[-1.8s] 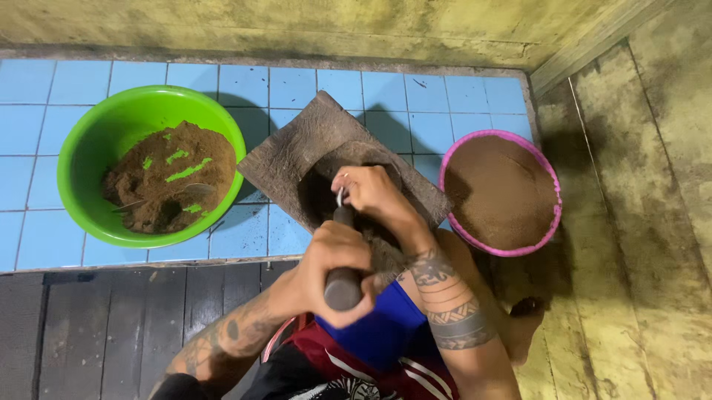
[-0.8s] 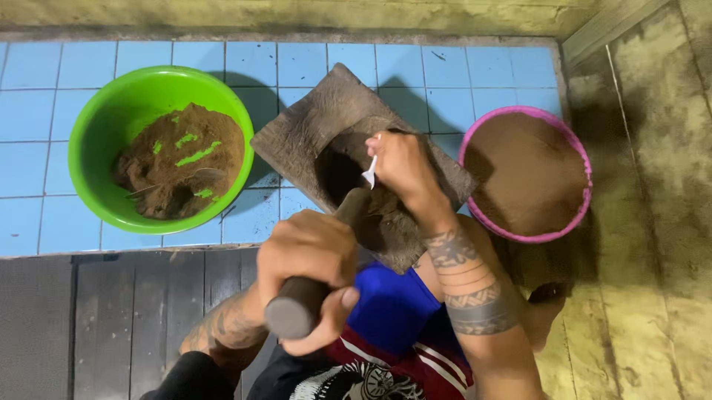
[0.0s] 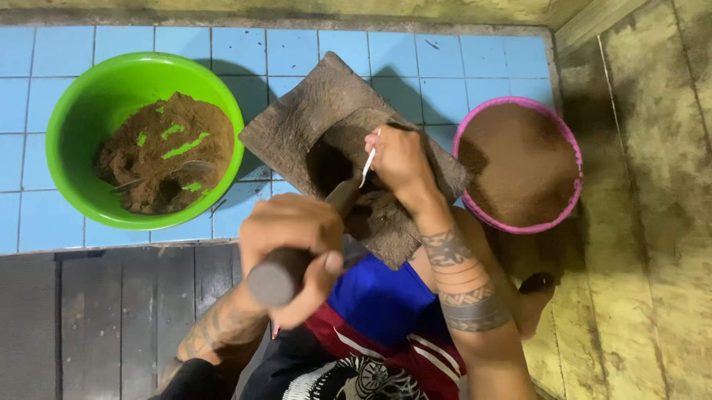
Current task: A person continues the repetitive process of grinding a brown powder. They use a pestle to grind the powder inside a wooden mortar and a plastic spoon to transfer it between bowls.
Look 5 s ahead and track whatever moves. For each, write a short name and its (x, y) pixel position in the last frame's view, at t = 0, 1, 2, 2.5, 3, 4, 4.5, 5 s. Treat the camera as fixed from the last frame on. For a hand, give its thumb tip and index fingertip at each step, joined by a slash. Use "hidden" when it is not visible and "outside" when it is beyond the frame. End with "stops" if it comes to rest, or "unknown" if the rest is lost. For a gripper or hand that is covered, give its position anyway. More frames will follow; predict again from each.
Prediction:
dark wooden pestle: (288, 264) (334, 211) (341, 229) (294, 299) (326, 232) (316, 236) (326, 221) (314, 257)
small white plastic spoon: (368, 163) (367, 141) (354, 135) (365, 161) (369, 139) (359, 160) (364, 147) (361, 163)
left hand: (345, 250)/(320, 279) (367, 206)/(350, 222) (378, 226)/(357, 240) (355, 292)/(326, 313) (362, 228)/(345, 244) (359, 232)/(335, 246) (363, 214)/(343, 230) (363, 257)/(337, 271)
right hand: (369, 131)/(372, 151) (392, 118)/(376, 132) (380, 124)/(357, 130) (361, 128)/(362, 149) (384, 123)/(366, 132) (358, 140)/(357, 154) (382, 129)/(364, 135) (356, 140)/(358, 158)

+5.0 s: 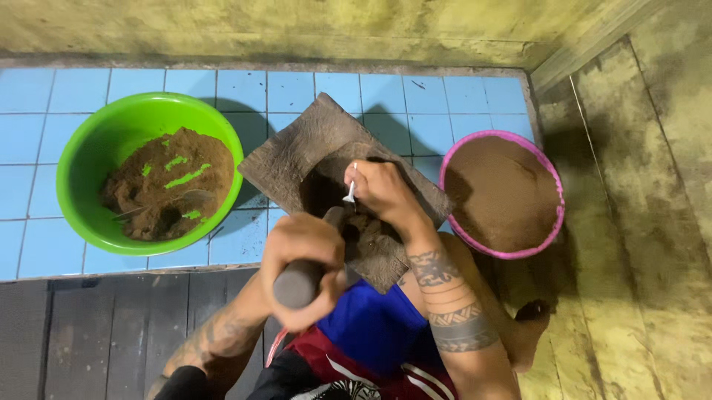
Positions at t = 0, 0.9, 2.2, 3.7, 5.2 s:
dark wooden pestle: (304, 273) (264, 275) (313, 246) (328, 242) (284, 306)
small white plastic spoon: (352, 191) (350, 195) (362, 172) (361, 183) (357, 190)
left hand: (348, 273)/(325, 287) (312, 287)/(293, 304) (347, 243)/(329, 254) (361, 237)/(344, 249) (317, 338)/(314, 317)
right hand: (347, 170)/(349, 186) (348, 173)/(348, 188) (380, 149)/(369, 161) (362, 166)/(356, 176) (364, 179)/(353, 191)

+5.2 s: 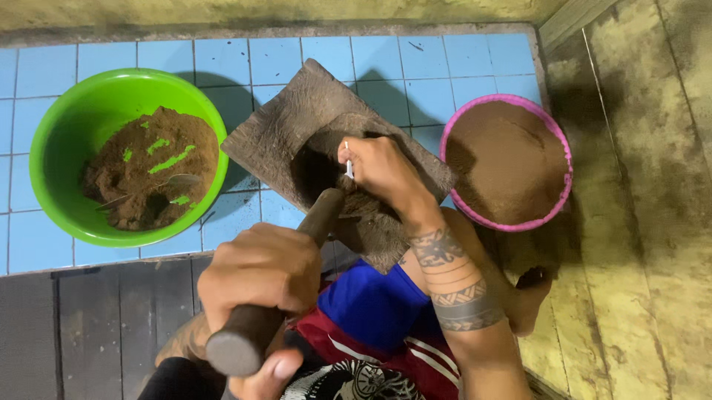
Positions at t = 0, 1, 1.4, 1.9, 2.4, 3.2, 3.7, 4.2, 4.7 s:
dark wooden pestle: (258, 318) (269, 262) (293, 239) (270, 292) (316, 251) (329, 249) (278, 308) (316, 252) (296, 296)
small white plastic spoon: (349, 168) (349, 171) (352, 140) (347, 169) (339, 146) (348, 158) (343, 175) (344, 142) (347, 174)
left hand: (293, 360)/(298, 321) (320, 226)/(313, 264) (329, 216)/(318, 243) (320, 278)/(300, 295) (350, 237)/(340, 255) (364, 238)/(348, 252) (333, 291)/(310, 305) (350, 238)/(338, 254) (346, 288)/(324, 302)
right hand: (357, 155)/(345, 169) (345, 140)/(345, 164) (368, 123)/(356, 141) (349, 153)/(343, 164) (363, 133)/(343, 144) (353, 138)/(347, 150) (340, 151)/(339, 168) (365, 131)/(352, 137) (344, 144)/(342, 163)

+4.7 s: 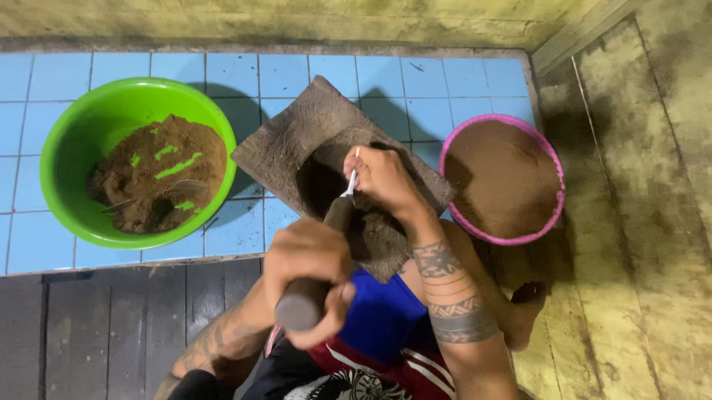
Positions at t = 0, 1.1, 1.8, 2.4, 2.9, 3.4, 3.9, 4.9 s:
dark wooden pestle: (307, 292) (350, 248) (312, 257) (309, 261) (316, 254) stops
small white plastic spoon: (352, 183) (353, 164) (354, 184) (334, 165) (342, 176) (354, 159) (351, 162) (364, 164)
left hand: (356, 286)/(333, 300) (380, 249)/(365, 255) (356, 249)/(337, 267) (348, 248)/(330, 265) (354, 241)/(337, 258) stops
right hand: (349, 155)/(347, 173) (369, 142)/(354, 153) (349, 155)/(350, 177) (342, 147)/(341, 155) (349, 166)/(348, 171) (359, 149)/(359, 155) (355, 153)/(361, 156) (355, 160)/(371, 170)

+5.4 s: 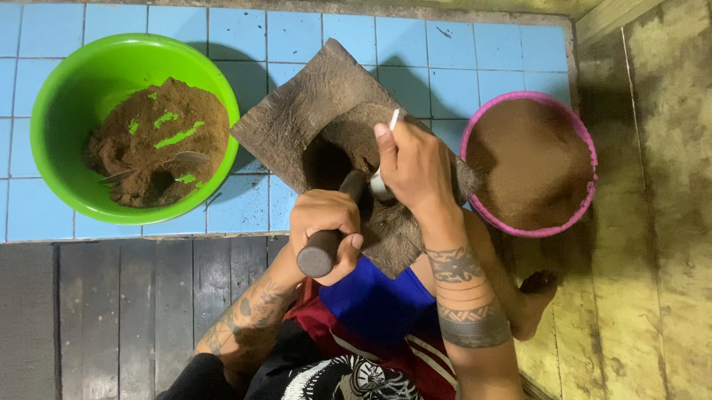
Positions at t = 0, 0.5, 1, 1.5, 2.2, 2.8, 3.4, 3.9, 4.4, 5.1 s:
dark wooden pestle: (323, 246) (323, 245) (323, 243) (322, 245) (322, 246) (325, 258) (338, 239) (296, 285) (324, 229) (303, 225)
small white plastic spoon: (382, 172) (378, 129) (370, 132) (374, 130) (372, 134) (380, 166) (371, 152) (372, 179) (383, 162) (381, 118)
left hand: (367, 232)/(347, 249) (367, 231)/(347, 250) (367, 230)/(348, 249) (366, 232)/(347, 248) (366, 232)/(346, 249) (368, 253)/(346, 269) (375, 236)/(356, 246) (359, 265)/(321, 296) (365, 215)/(349, 237) (345, 204)/(331, 228)
right hand: (387, 121)/(388, 148) (368, 136)/(384, 152) (365, 136)/(373, 159) (372, 131)/(370, 151) (361, 142)/(373, 152) (382, 127)/(391, 145) (375, 135)/(372, 145) (362, 141)/(385, 164) (370, 139)/(390, 158) (397, 121)/(383, 124)

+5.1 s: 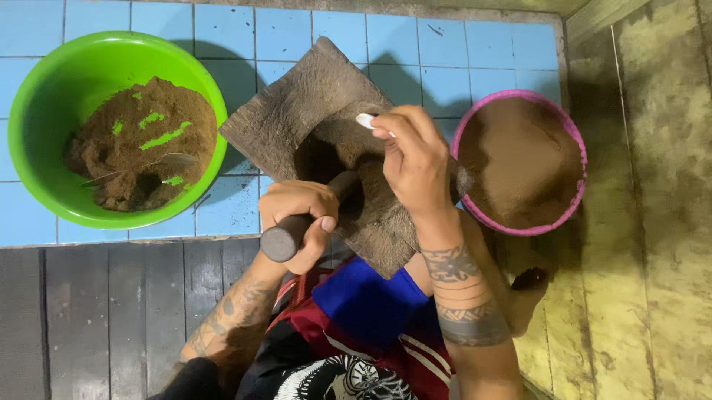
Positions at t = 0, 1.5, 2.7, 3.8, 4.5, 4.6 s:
dark wooden pestle: (291, 232) (267, 298) (319, 228) (260, 342) (308, 247) (297, 267)
small white plastic spoon: (370, 122) (359, 162) (388, 122) (359, 172) (364, 155) (364, 161)
left hand: (334, 211)/(320, 235) (333, 284)/(310, 310) (359, 217)/(344, 238) (325, 309)/(300, 344) (353, 236)/(332, 260) (351, 255)/(325, 278)
right hand: (387, 125)/(373, 127) (372, 147)/(358, 165) (374, 128)/(388, 135) (367, 139)/(367, 154) (363, 140)/(363, 146) (358, 144)/(355, 154)

